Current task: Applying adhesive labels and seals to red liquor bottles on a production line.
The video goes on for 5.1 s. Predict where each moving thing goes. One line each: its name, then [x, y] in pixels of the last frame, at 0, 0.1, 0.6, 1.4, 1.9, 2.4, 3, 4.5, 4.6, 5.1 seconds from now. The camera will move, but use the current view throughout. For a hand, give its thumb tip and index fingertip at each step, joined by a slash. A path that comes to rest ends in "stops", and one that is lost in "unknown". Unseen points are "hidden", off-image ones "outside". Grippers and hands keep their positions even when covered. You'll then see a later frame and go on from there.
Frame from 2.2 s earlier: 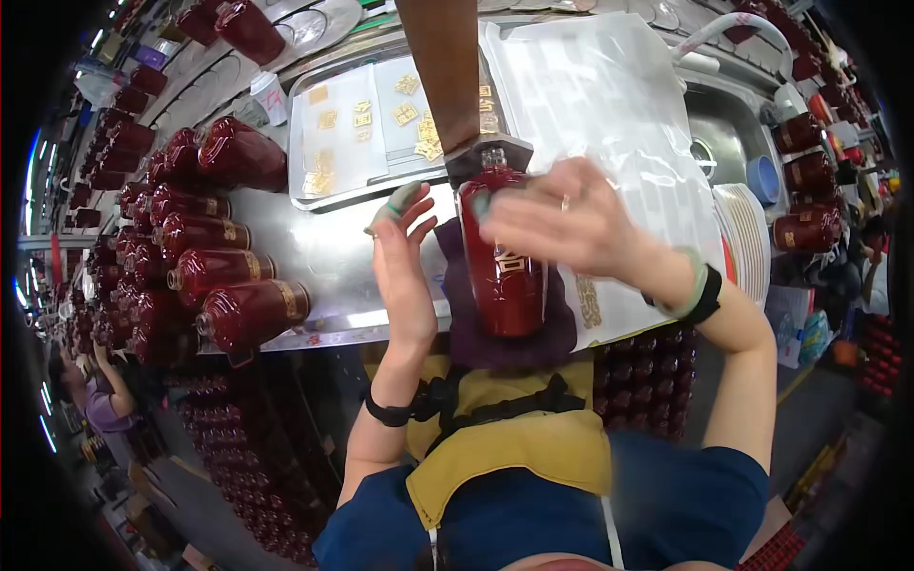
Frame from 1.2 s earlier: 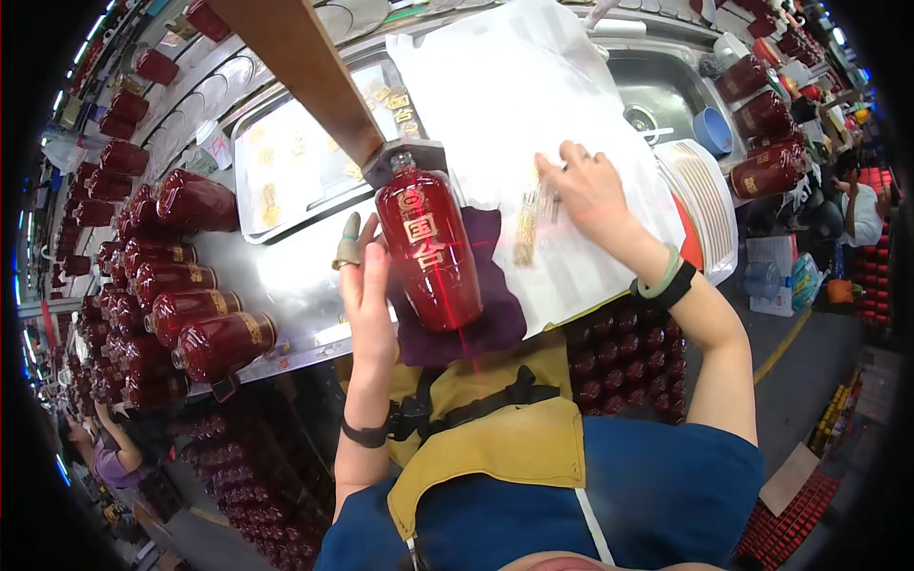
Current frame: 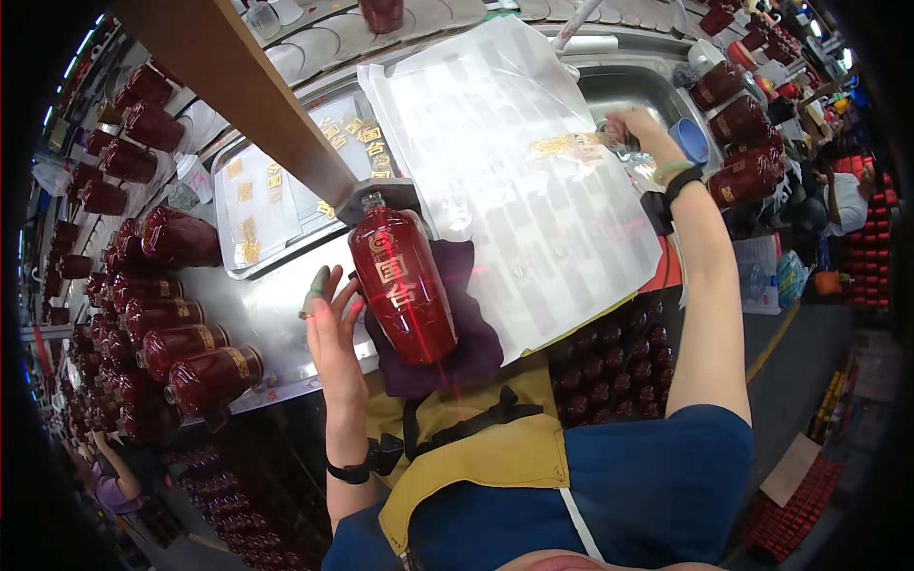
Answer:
gold band label with round green emblem: [588, 146] [588, 142] [598, 140] [422, 359] [410, 327] stops
left hand: [313, 300]/[326, 268] [312, 298]/[326, 268] [306, 306]/[321, 272] [396, 345]/[397, 309] [383, 323]/[375, 289] [374, 315]/[370, 293] [388, 321]/[371, 294] stops
right hand: [607, 103]/[597, 111] [599, 105]/[594, 109] [600, 139]/[619, 143] [468, 334]/[474, 318] [454, 305]/[461, 298] [459, 302]/[464, 297] [460, 290]/[465, 290] [454, 294]/[461, 291] stops

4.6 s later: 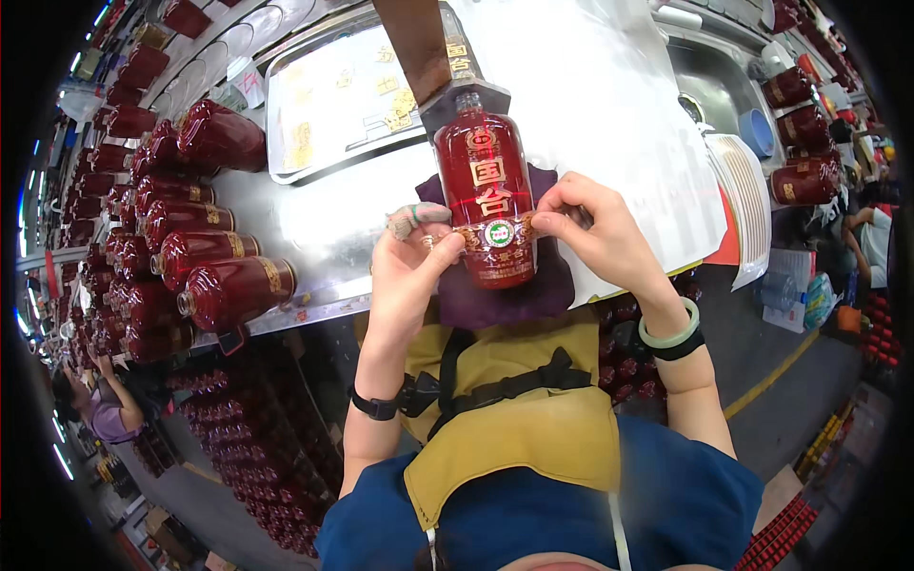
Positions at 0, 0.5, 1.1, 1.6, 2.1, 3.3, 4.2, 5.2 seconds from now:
left hand: [457, 240]/[441, 211] [459, 240]/[442, 210] [461, 236]/[440, 202] [462, 235]/[440, 201] [454, 260]/[409, 212] [498, 271]/[465, 217] [493, 272]/[466, 224] [509, 268]/[452, 191]
right hand: [538, 220]/[541, 219] [535, 223]/[541, 220] [538, 224]/[548, 221] [538, 224]/[548, 219] [540, 219]/[550, 215] [528, 228]/[539, 238] [537, 220]/[545, 218] [580, 199]/[564, 178]

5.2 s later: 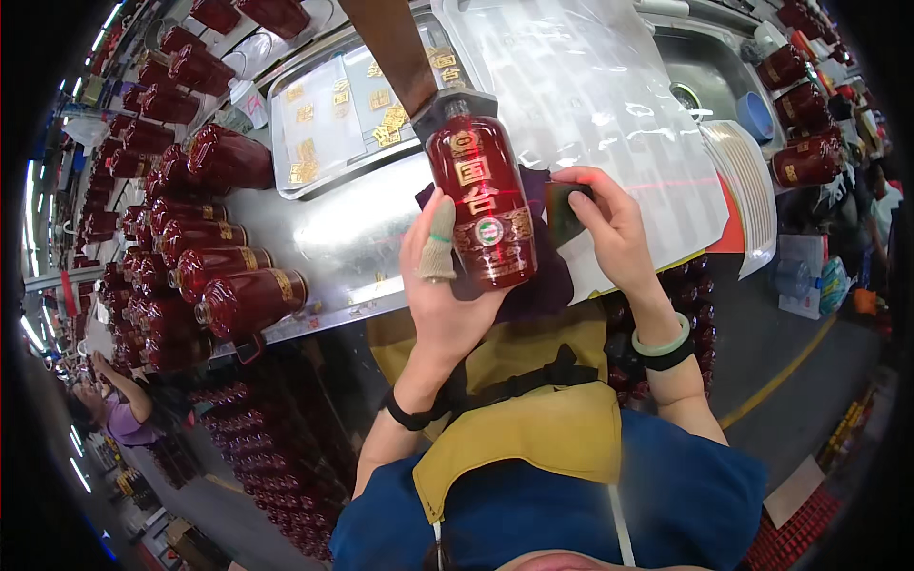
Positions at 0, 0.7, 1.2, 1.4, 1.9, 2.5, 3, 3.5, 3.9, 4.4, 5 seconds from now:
dark green scraper card: [564, 210] [549, 224] [562, 207] [533, 236] [564, 253] [500, 295] [530, 277] [530, 233] [521, 239] [525, 241] [551, 206]
gold band label with round green emblem: [488, 231] [495, 228] [494, 230] [493, 229] [496, 230] [496, 231] [494, 232] [469, 237] [480, 237] stops
left hand: [508, 268]/[445, 197] [491, 252]/[440, 191] [471, 244]/[434, 194] [421, 236]/[424, 191] [488, 317]/[448, 224] [506, 284]/[460, 239] [498, 273]/[462, 223] [496, 276]/[446, 226] [491, 265]/[462, 213] [498, 274]/[452, 216] [498, 267]/[494, 212]
right hand: [572, 196]/[555, 177] [511, 254]/[515, 195] [547, 209]/[554, 161] [540, 274]/[524, 264] [535, 268]/[541, 212] [539, 300]/[520, 295] [555, 281]/[542, 281] [536, 294]/[524, 286] [534, 226]/[530, 197] [542, 223]/[537, 204] [566, 212]/[562, 191]

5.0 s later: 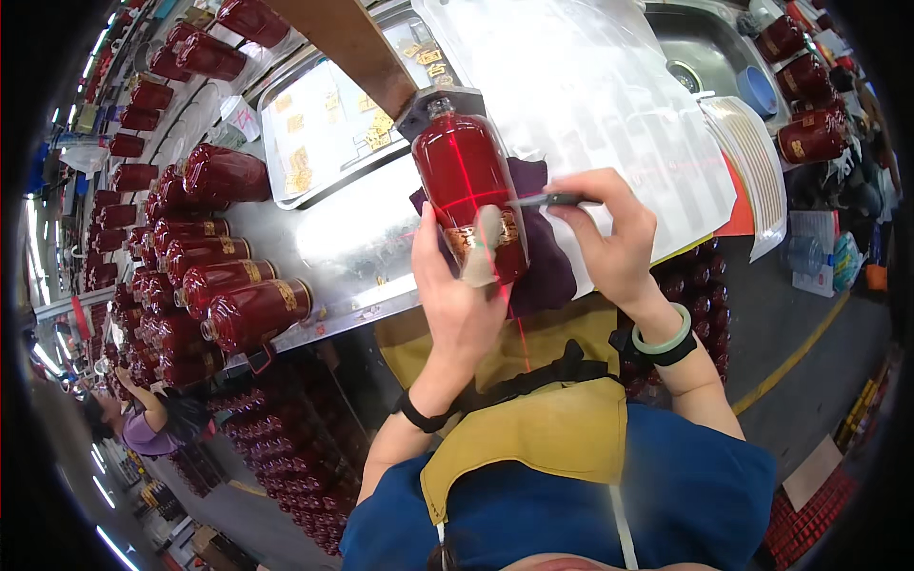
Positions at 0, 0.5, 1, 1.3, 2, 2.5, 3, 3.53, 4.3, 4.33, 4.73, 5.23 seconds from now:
dark green scraper card: [546, 200] [489, 275] [485, 292] [490, 283] [513, 244] [521, 223] [517, 233] [475, 249] [491, 168] [506, 146] [482, 219] [477, 188]
gold band label with round green emblem: [478, 233] [489, 230] [471, 235] [494, 229] [488, 229] [483, 232] [492, 229] [495, 228] [501, 227] [501, 227] [474, 237] [471, 236]
left hand: [498, 264]/[488, 210] [489, 261]/[435, 205] [490, 256]/[430, 195] [498, 256]/[435, 191] [489, 261]/[437, 205] [493, 265]/[441, 208] [487, 268]/[458, 221] [498, 268]/[441, 225] [505, 265]/[435, 221] [505, 266]/[435, 222] [499, 267]/[431, 212] [492, 268]/[431, 208]
right hand: [562, 205]/[556, 184] [530, 276]/[510, 270] [525, 287]/[506, 280] [528, 281]/[509, 276] [535, 275]/[513, 271] [537, 269]/[519, 259] [536, 273]/[518, 267] [511, 256]/[486, 238] [502, 227]/[491, 207] [505, 223]/[492, 207] [513, 249]/[498, 242] [486, 260]/[469, 244]

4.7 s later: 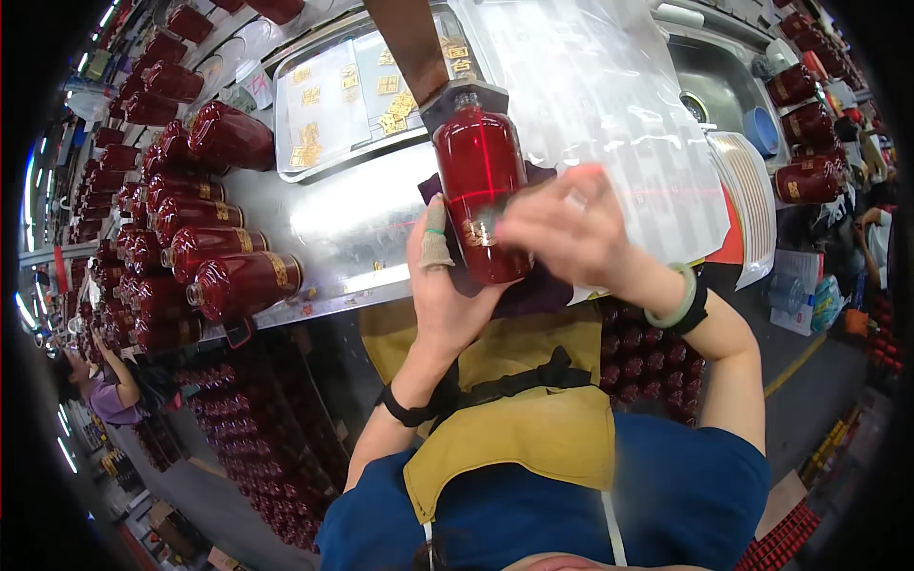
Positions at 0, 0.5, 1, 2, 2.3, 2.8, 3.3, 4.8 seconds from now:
dark green scraper card: [498, 213] [496, 183] [494, 155] [510, 325] [527, 270] [566, 235] [569, 235] [598, 230]
gold band label with round green emblem: [480, 233] [476, 231] [505, 227] [486, 227] [483, 227] [484, 229] [489, 226] [526, 226]
left hand: [500, 265]/[441, 202] [493, 265]/[444, 197] [481, 272]/[445, 204] [487, 267]/[441, 202] [490, 269]/[439, 201] [501, 272]/[517, 254] [470, 279]/[459, 247] [380, 99]/[375, 79]
right hand: [524, 247]/[513, 238] [496, 254]/[482, 236] [510, 187]/[500, 168] [539, 304]/[527, 303] [543, 288]/[538, 286] [574, 225]/[584, 198] [574, 221]/[578, 207] [566, 216]/[578, 226]

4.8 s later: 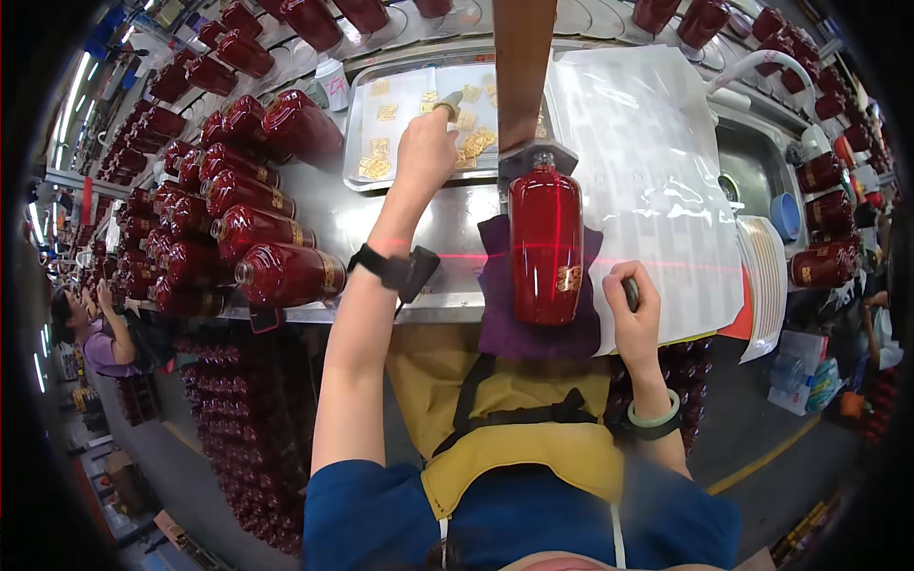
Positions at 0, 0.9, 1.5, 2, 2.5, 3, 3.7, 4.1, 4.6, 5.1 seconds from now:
dark green scraper card: [630, 293] [568, 345] [611, 236] [599, 224] [599, 223] [604, 225] [603, 224] [602, 225] [604, 244] [571, 294]
square gold character label: hidden [482, 200] [549, 236] stops
left hand: [454, 132]/[453, 112] [462, 197]/[451, 143] [531, 225]/[512, 165] [529, 225]/[511, 187] [531, 225]/[513, 191] [495, 210]/[501, 188] [534, 221]/[519, 189] [533, 222]/[517, 190] [525, 227]/[514, 196] [533, 236]/[514, 198]
right hand: [605, 276]/[614, 287] [543, 322]/[547, 305] [568, 234]/[584, 196] [554, 216]/[569, 183] [551, 213]/[568, 181] [569, 211]/[571, 185] [558, 219]/[570, 185] [559, 221]/[569, 185] [595, 221]/[596, 194] [569, 276]/[569, 257]

